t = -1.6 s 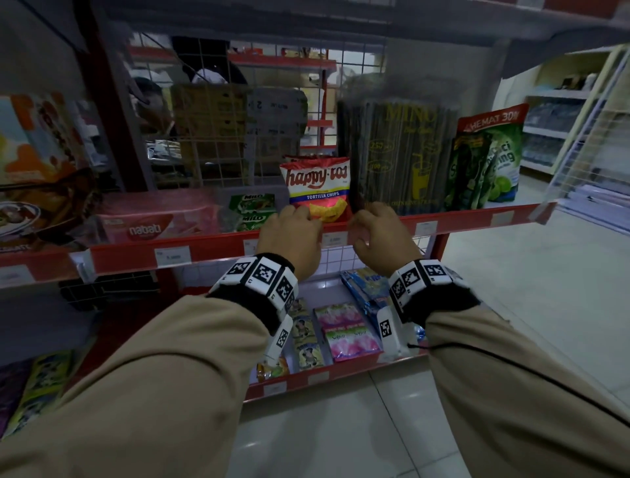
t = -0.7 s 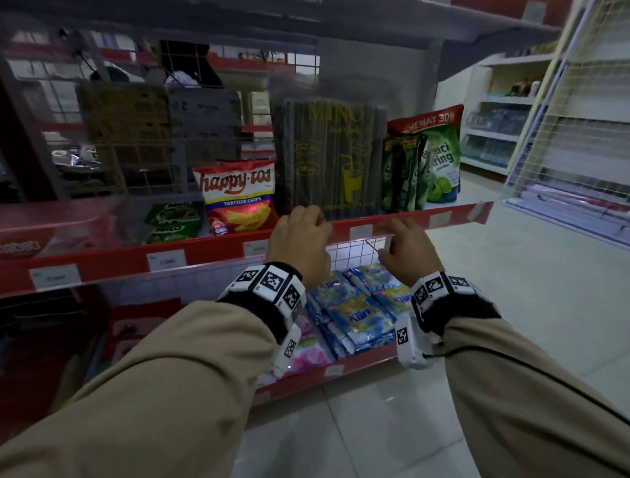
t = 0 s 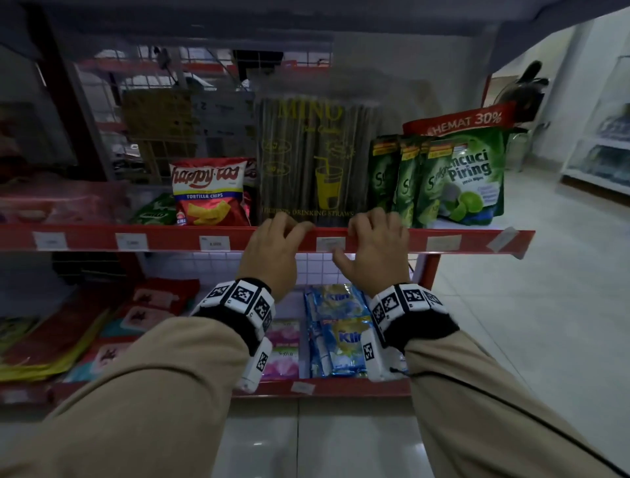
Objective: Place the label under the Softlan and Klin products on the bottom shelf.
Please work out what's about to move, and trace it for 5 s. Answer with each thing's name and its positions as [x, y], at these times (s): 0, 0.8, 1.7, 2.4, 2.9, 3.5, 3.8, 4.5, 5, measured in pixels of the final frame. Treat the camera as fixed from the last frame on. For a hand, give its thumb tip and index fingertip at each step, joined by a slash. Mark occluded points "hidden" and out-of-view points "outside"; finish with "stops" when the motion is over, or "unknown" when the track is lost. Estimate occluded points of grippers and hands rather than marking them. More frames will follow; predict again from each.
white price label (15.000): [331, 243] [331, 243] [329, 214] [323, 220] [322, 238] stops
left hand: [282, 255]/[305, 225] [290, 251]/[302, 229] [307, 236]/[305, 225] [303, 232]/[301, 227] [304, 235]/[305, 229] [306, 236]/[304, 234] [305, 236]/[303, 235] [305, 285]/[300, 243] [280, 395]/[289, 369]
right hand: [339, 248]/[356, 235] [333, 240]/[326, 230] [335, 216]/[337, 202] [333, 216]/[327, 216] [328, 234]/[326, 228] [334, 238]/[331, 235] [333, 238]/[331, 236] [337, 290]/[334, 270] [315, 401]/[311, 384]

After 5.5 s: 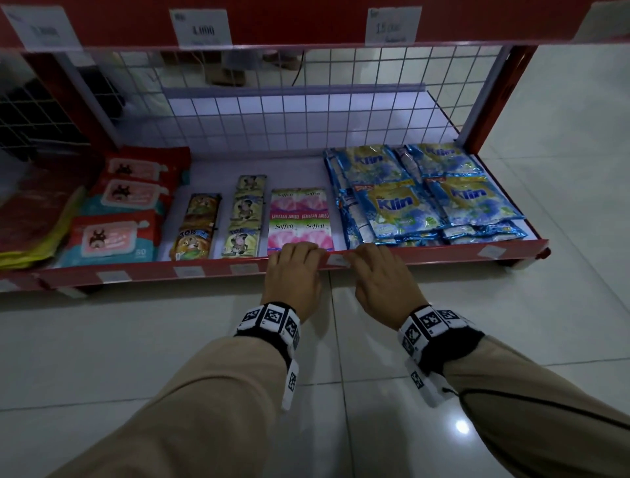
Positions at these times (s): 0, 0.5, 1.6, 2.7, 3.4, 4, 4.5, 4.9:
small white price label: [338, 260] [337, 262] [331, 247] [301, 259] [301, 267] stops
left hand: [314, 275]/[320, 251] [311, 288]/[322, 263] [320, 255]/[317, 250] [291, 267]/[293, 257] [289, 273]/[292, 257] [289, 279]/[290, 260] [288, 280]/[291, 259] [285, 276]/[291, 257]
right hand: [364, 285]/[351, 258] [355, 272]/[349, 256] [331, 256]/[334, 240] [319, 255]/[314, 252] [320, 263]/[320, 260] [327, 268]/[318, 262] [327, 271]/[319, 262] [332, 271]/[322, 260]

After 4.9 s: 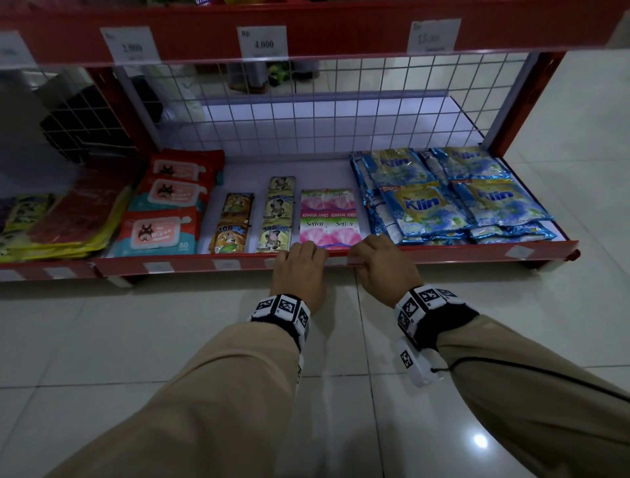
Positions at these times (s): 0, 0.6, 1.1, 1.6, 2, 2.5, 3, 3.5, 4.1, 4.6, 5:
left hand: [317, 270]/[322, 253] [379, 147]/[383, 136] [547, 52]/[548, 34] [596, 54]/outside [587, 81]/[616, 3] [597, 54]/[616, 12] [586, 55]/[613, 14] outside outside/[623, 0] outside [602, 10]/[584, 4]
right hand: [361, 267]/[352, 256] [453, 154]/[445, 138] [629, 68]/outside outside outside outside outside outside outside outside outside

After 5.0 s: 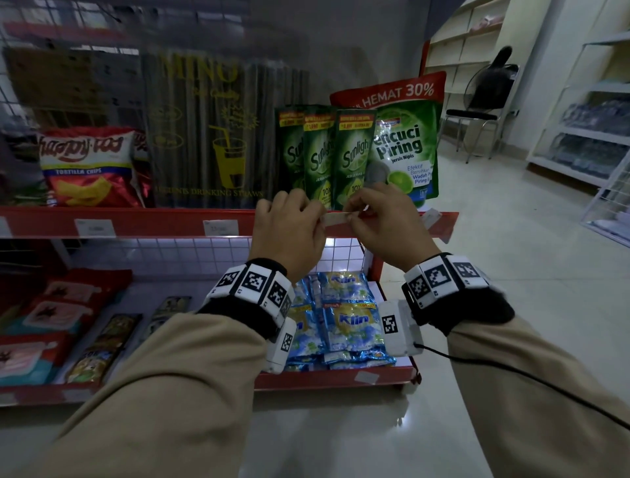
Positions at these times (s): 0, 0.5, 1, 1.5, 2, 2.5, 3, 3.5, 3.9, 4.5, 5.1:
white price label (23.000): [430, 218] [430, 218] [430, 218] [428, 219] [427, 220] [425, 222] [409, 225] [399, 234] [431, 208] [420, 225] [417, 228]
left hand: [319, 221]/[315, 214] [321, 222]/[316, 219] [321, 221]/[316, 217] [311, 225]/[317, 212] [373, 242]/[377, 215] [384, 233]/[382, 220] [392, 213]/[387, 207] [383, 219]/[384, 213] [401, 230]/[394, 214] [411, 229]/[406, 207] [408, 224]/[408, 213]
right hand: [352, 218]/[349, 213] [353, 225]/[349, 217] [353, 225]/[350, 220] [370, 226]/[366, 216] [409, 224]/[405, 218] [435, 216]/[433, 209] [413, 217]/[418, 194] [410, 232]/[409, 225] [443, 204]/[436, 200] [434, 217]/[422, 210] [437, 225]/[432, 219]

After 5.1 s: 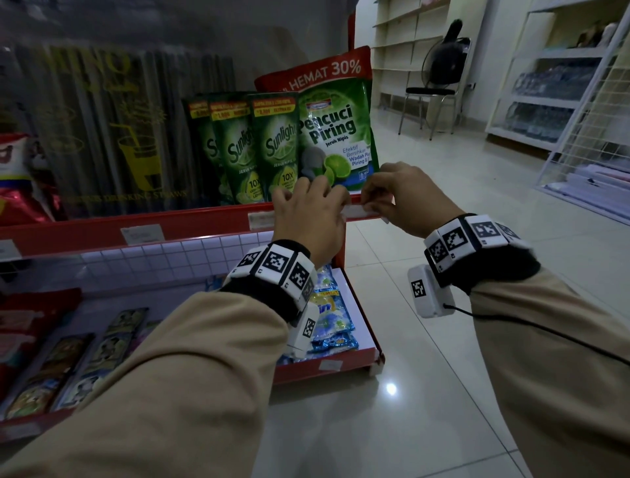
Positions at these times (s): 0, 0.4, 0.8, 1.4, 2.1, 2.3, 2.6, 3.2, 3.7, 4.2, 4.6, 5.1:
left hand: [341, 209]/[342, 197] [337, 209]/[340, 202] [333, 205]/[340, 204] [328, 213]/[332, 201] [330, 363]/[331, 334] [324, 390]/[326, 355] [323, 398]/[322, 358] [324, 403]/[319, 358] [319, 403]/[319, 357] [312, 394]/[317, 360] [309, 394]/[321, 363] [311, 397]/[318, 366]
right hand: [371, 206]/[366, 200] [372, 205]/[365, 199] [371, 207]/[364, 203] [375, 200]/[370, 194] [371, 360]/[367, 344] [366, 368]/[364, 349] [364, 376]/[363, 352] [361, 373]/[372, 347] [363, 379]/[366, 355] [343, 381]/[333, 363] stops

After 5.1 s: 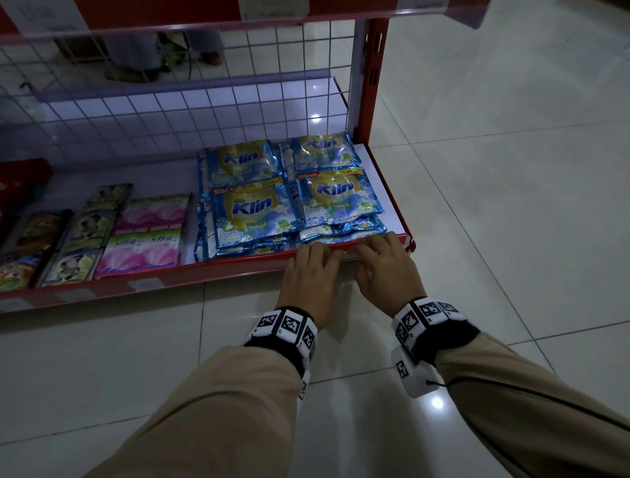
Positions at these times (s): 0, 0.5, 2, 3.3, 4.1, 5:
small white price label: [349, 255] [345, 255] [352, 235] [309, 243] [302, 260] [301, 261]
left hand: [329, 283]/[338, 252] [328, 282]/[334, 249] [335, 251]/[332, 243] [287, 266]/[282, 258] [284, 275]/[287, 255] [283, 281]/[286, 256]
right hand: [364, 268]/[356, 254] [357, 253]/[357, 250] [353, 240]/[360, 231] [322, 240]/[318, 239] [315, 258]/[317, 254] [317, 257]/[317, 255]

